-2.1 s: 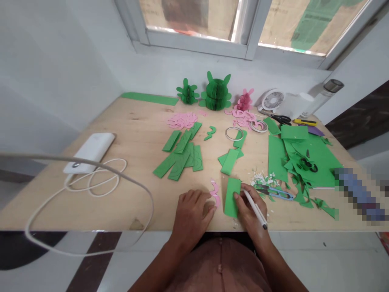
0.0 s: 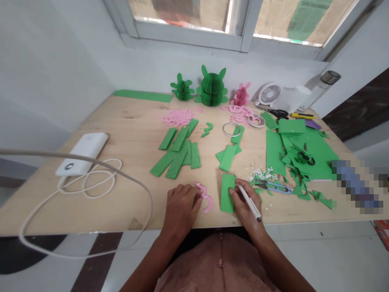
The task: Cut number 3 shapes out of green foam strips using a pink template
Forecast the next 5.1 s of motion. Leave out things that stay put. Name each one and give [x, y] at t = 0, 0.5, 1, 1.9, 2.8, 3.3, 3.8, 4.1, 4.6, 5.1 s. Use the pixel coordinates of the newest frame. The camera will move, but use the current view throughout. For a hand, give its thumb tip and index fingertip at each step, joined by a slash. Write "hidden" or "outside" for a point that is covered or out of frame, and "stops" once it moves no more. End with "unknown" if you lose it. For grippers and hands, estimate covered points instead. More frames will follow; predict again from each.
green foam strip: [227, 194] [226, 193] [226, 194] [225, 194] [221, 199] [222, 199] [222, 203] stops
pink number 3 template: [205, 197] [206, 196] [206, 195] [218, 208] [219, 204] [218, 201] [219, 204] stops
left hand: [198, 198]/[200, 199] [198, 196]/[202, 196] [198, 183]/[203, 179] [211, 189]/[210, 192] [221, 191]/[217, 194] [221, 191]/[219, 198] [221, 191]/[219, 200] [221, 191]/[217, 201] [222, 188]/[220, 197] [221, 187]/[221, 196]
right hand: [230, 190]/[231, 184] [230, 190]/[230, 184] [230, 191]/[230, 186] [227, 192]/[227, 185] [222, 195]/[223, 189] [222, 192]/[223, 186] [222, 190]/[225, 184] [222, 192]/[223, 187] stops

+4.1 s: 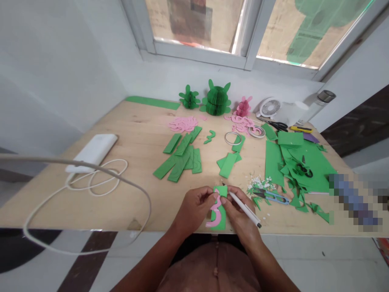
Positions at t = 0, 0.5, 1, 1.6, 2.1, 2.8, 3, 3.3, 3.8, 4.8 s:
green foam strip: [219, 208] [219, 208] [220, 207] [220, 208] [219, 208] [219, 206] [219, 207] [217, 207] [210, 200] [208, 198]
pink number 3 template: [216, 209] [216, 209] [217, 208] [217, 208] [217, 209] [216, 207] [216, 208] [214, 208] [209, 201] [207, 196]
white marker pen: [245, 208] [245, 210] [245, 211] [244, 210] [245, 210] [244, 206] [243, 207] [241, 208] [234, 219] [220, 229]
left hand: [220, 195]/[215, 205] [221, 193]/[218, 202] [221, 192]/[220, 201] [221, 191]/[221, 201] [221, 190]/[220, 201] [218, 192]/[219, 198] [217, 191]/[216, 197] [216, 191]/[215, 196] [209, 188]/[210, 193] [204, 187]/[205, 192]
right hand: [221, 197]/[222, 192] [222, 196]/[223, 194] [221, 197]/[222, 194] [220, 198]/[223, 193] [220, 197]/[222, 192] [219, 194]/[223, 188] [218, 195]/[222, 188] [218, 195]/[222, 188] [225, 208]/[219, 199] [210, 220]/[202, 213]

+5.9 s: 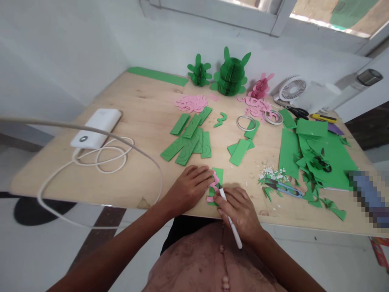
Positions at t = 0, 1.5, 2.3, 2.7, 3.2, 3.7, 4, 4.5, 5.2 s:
white marker pen: [230, 217] [235, 218] [234, 214] [238, 210] [234, 214] stops
left hand: [208, 186]/[217, 181] [208, 199]/[218, 184] [210, 199]/[220, 182] [212, 199]/[220, 180] [212, 198]/[219, 179] [210, 199]/[217, 182] stops
right hand: [221, 206]/[210, 198] [227, 207]/[215, 198] [227, 204]/[218, 192] [229, 200]/[222, 190] [227, 203]/[217, 192] stops

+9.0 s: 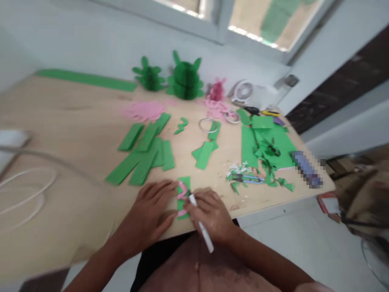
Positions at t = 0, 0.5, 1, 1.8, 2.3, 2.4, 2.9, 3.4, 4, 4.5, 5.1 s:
white marker pen: [201, 221] [197, 218] [198, 220] [202, 220] [202, 219] [202, 220] [204, 220] [204, 226] [204, 230] stops
right hand: [190, 215]/[182, 208] [188, 216]/[183, 208] [188, 216]/[182, 208] [193, 213]/[180, 206] [194, 213]/[181, 205] [193, 213]/[180, 205] [196, 213]/[183, 206] [196, 217]/[182, 212] [195, 222]/[181, 220] stops

